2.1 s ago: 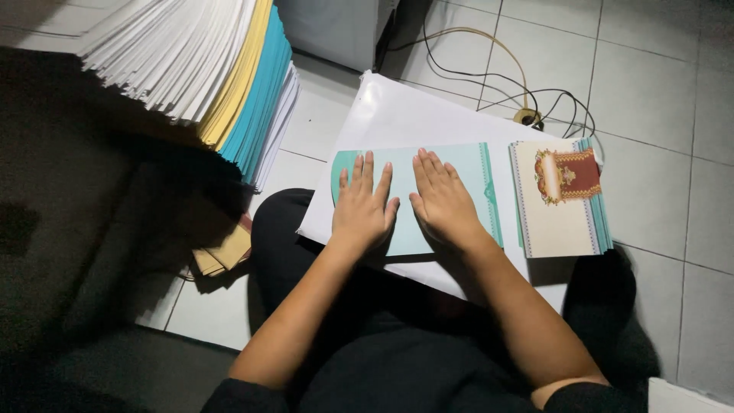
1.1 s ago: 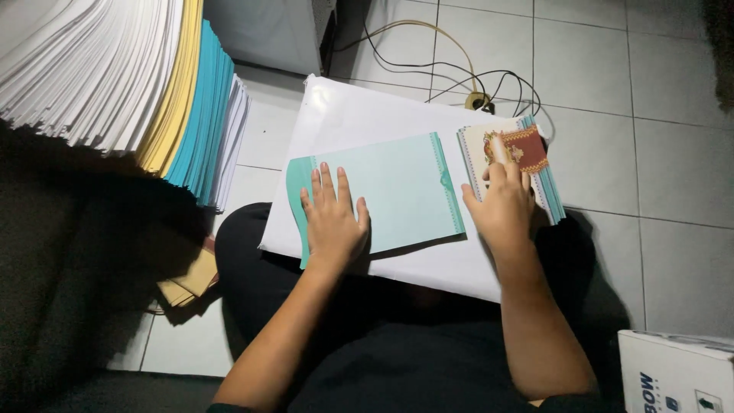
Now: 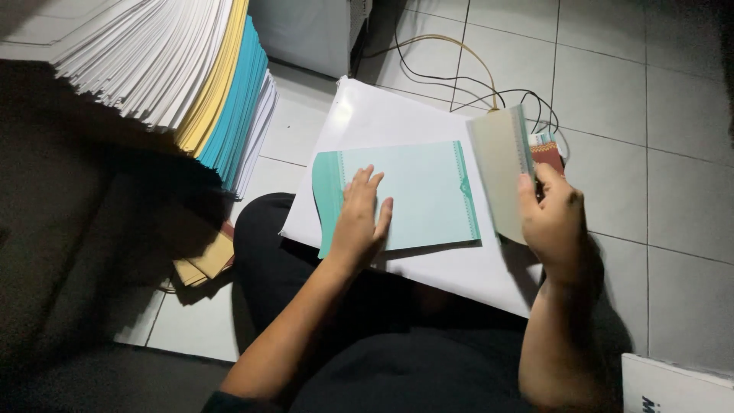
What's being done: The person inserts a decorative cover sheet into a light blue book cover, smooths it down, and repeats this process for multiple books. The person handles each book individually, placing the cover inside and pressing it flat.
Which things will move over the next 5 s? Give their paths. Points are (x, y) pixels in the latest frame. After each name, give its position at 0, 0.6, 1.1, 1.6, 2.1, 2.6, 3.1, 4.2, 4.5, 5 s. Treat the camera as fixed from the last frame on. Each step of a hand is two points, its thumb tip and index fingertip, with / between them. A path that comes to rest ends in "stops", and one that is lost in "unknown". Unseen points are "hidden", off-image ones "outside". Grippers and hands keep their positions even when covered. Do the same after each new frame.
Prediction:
folding teal and cream invitation card: (505, 174) (388, 212) (407, 201) (407, 198) (406, 198) (406, 197) (406, 197) (398, 196) stops
left hand: (390, 202)/(382, 175) (388, 214)/(386, 213) (354, 198)/(353, 207) (353, 196)/(350, 206) (355, 196)/(348, 208) (355, 195)/(348, 208) (361, 217)/(330, 179) (372, 188)/(346, 159) (376, 189)/(349, 160) (376, 170)/(347, 146)
right hand: (529, 179)/(530, 197) (401, 228)/(388, 196) (461, 213)/(490, 174) (400, 208)/(403, 177) (397, 209)/(404, 175) (397, 204)/(400, 172) (406, 205)/(399, 172) (396, 225)/(401, 190) (387, 179)/(393, 147) (393, 215)/(397, 181)

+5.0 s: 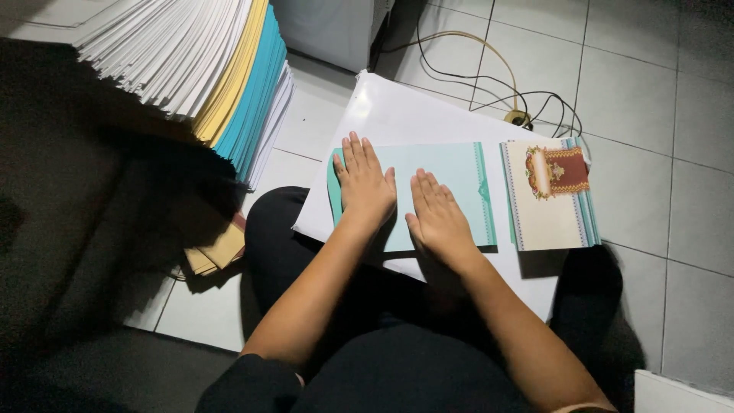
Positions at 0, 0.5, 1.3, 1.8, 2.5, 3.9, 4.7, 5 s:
folding teal and cream invitation card: (548, 195) (548, 195) (548, 195) (548, 195) (547, 195) (418, 186) (423, 198) (422, 199)
left hand: (393, 168)/(364, 143) (358, 187)/(339, 164) (387, 187)/(361, 153) (395, 188)/(373, 153) (382, 188)/(374, 166) (372, 182)/(373, 206) (369, 198)/(365, 205) (368, 195)/(364, 205)
right hand: (407, 215)/(413, 181) (426, 210)/(469, 179) (404, 192)/(410, 158) (414, 196)/(428, 166) (508, 203)/(527, 204) (466, 218)/(488, 171) (414, 208)/(419, 178) (417, 206)/(419, 177)

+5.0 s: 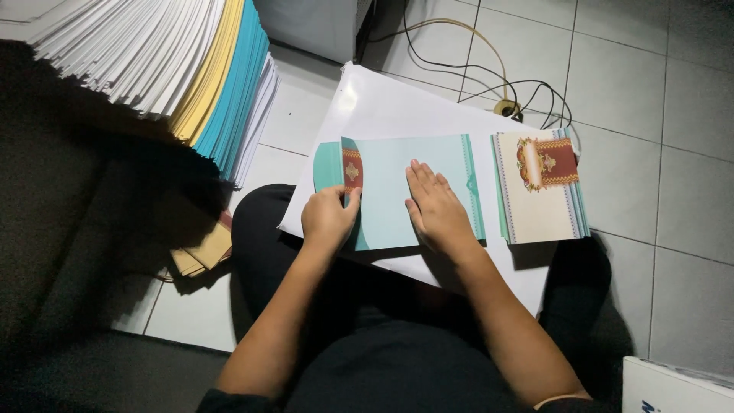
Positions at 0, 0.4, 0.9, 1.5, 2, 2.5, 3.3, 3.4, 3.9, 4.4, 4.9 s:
left hand: (355, 191)/(352, 201) (355, 190)/(351, 198) (343, 205)/(332, 191) (383, 181)/(358, 153) (388, 185)/(365, 150) (387, 185)/(359, 149) (386, 184)/(357, 148) (384, 176)/(353, 144) (379, 167)/(346, 140) stops
right hand: (406, 200)/(407, 171) (405, 201)/(406, 169) (405, 202)/(407, 169) (403, 202)/(405, 169) (391, 173)/(395, 140) (394, 193)/(398, 160) (390, 174)/(395, 141) (390, 181)/(396, 147) (387, 173)/(392, 140) (410, 203)/(422, 170) (418, 184)/(432, 153)

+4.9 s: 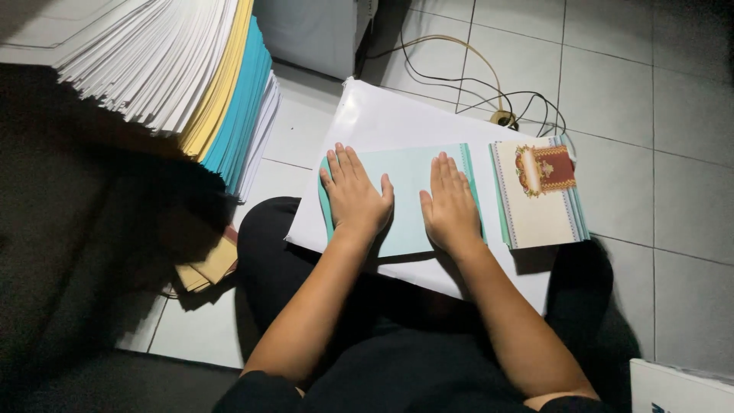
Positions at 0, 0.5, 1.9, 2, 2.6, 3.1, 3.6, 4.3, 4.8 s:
folding teal and cream invitation card: (538, 193) (538, 193) (406, 213) (402, 213) (410, 206) (412, 203) stops
left hand: (386, 178)/(348, 151) (381, 181)/(352, 152) (386, 221)/(374, 195) (394, 233)/(367, 199) (393, 210)/(379, 211) (376, 202)/(362, 202) stops
right hand: (422, 193)/(434, 162) (497, 208)/(512, 203) (441, 217)/(448, 194) (438, 219)/(446, 199) (448, 219)/(455, 220) (476, 214)/(483, 195) (406, 211)/(407, 184) (401, 210)/(406, 177) (402, 210)/(406, 178)

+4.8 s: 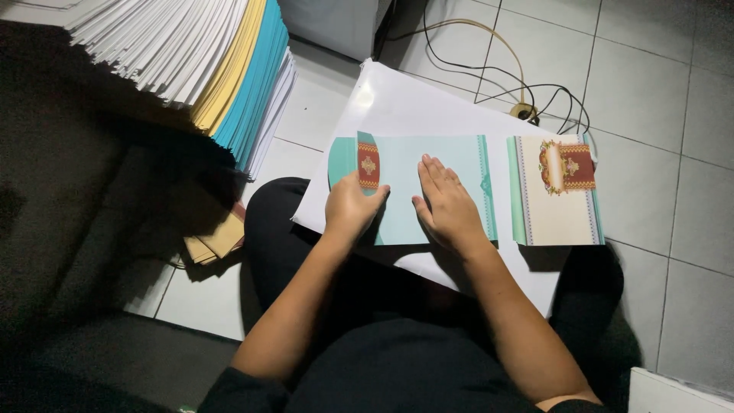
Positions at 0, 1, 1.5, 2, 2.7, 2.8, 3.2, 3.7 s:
left hand: (388, 188)/(370, 185) (392, 184)/(368, 156) (408, 191)/(381, 150) (404, 188)/(371, 147) stops
right hand: (412, 199)/(418, 166) (412, 199)/(419, 165) (409, 173)/(416, 142) (411, 203)/(424, 167) (421, 219)/(427, 184) (414, 205)/(419, 170) (412, 196)/(418, 161) (437, 154)/(452, 123)

